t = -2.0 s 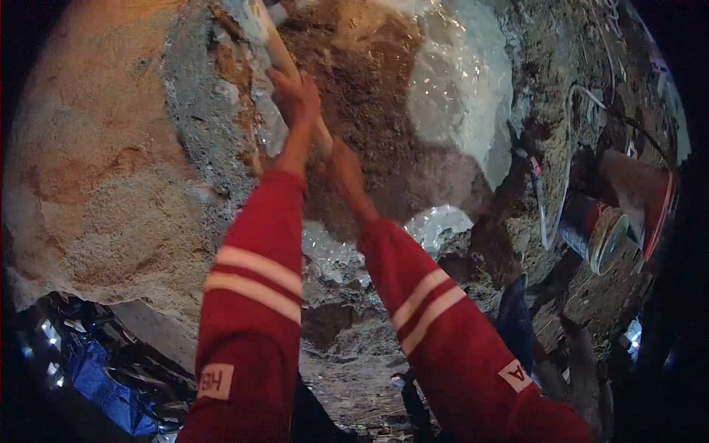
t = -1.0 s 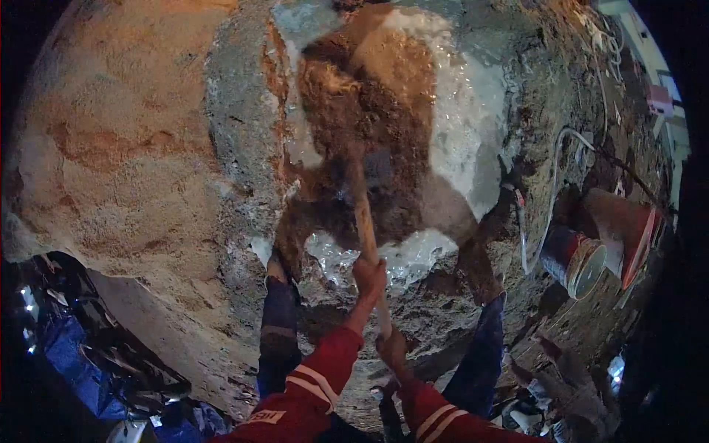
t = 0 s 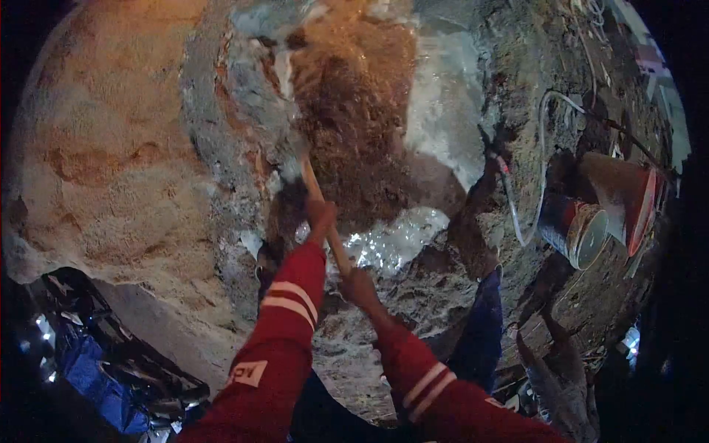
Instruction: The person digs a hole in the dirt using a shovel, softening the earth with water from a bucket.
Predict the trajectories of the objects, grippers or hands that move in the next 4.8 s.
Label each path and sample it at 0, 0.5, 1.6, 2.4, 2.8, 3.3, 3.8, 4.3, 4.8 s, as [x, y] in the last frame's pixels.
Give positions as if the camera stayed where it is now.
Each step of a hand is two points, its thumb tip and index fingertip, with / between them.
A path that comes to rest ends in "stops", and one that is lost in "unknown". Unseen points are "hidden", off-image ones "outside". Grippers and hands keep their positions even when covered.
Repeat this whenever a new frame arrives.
wooden-handled shovel (hoe): [316, 197] [384, 175] [385, 241] [428, 202] [384, 266] [268, 136] [328, 200] [392, 208] [366, 214]
left hand: [328, 200]/[318, 200] [409, 210]/[395, 206] [395, 267]/[385, 264] [430, 214]/[421, 208] [392, 290]/[382, 285] [287, 146]/[270, 144] [343, 224]/[328, 214] [413, 238]/[402, 238] [377, 230]/[368, 226]
right hand: [341, 278]/[351, 270] [415, 294]/[422, 278] [394, 349]/[406, 336] [423, 299]/[431, 292] [382, 367]/[390, 360] [293, 228]/[302, 218] [338, 302]/[353, 296] [407, 328]/[414, 320] [370, 310]/[381, 305]

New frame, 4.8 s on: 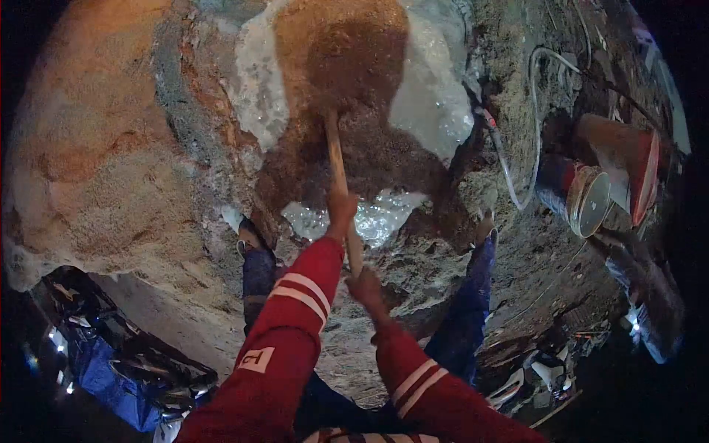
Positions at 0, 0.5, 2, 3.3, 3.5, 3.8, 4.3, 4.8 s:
wooden-handled shovel (hoe): [338, 175] [342, 195] [250, 162] [337, 226] [358, 222] [309, 164] [351, 215] [375, 191]
left hand: [352, 192]/[342, 188] [363, 233]/[348, 218] [272, 179]/[260, 175] [360, 243]/[353, 241] [388, 244]/[382, 245] [340, 180]/[333, 185] [376, 248]/[363, 237] [383, 213]/[374, 204]
right hand: [347, 279]/[360, 274] [360, 325]/[372, 315] [293, 264]/[302, 256] [389, 316]/[397, 308] [419, 320]/[423, 308] [379, 267]/[384, 254] [384, 331]/[394, 319] [373, 291]/[385, 284]

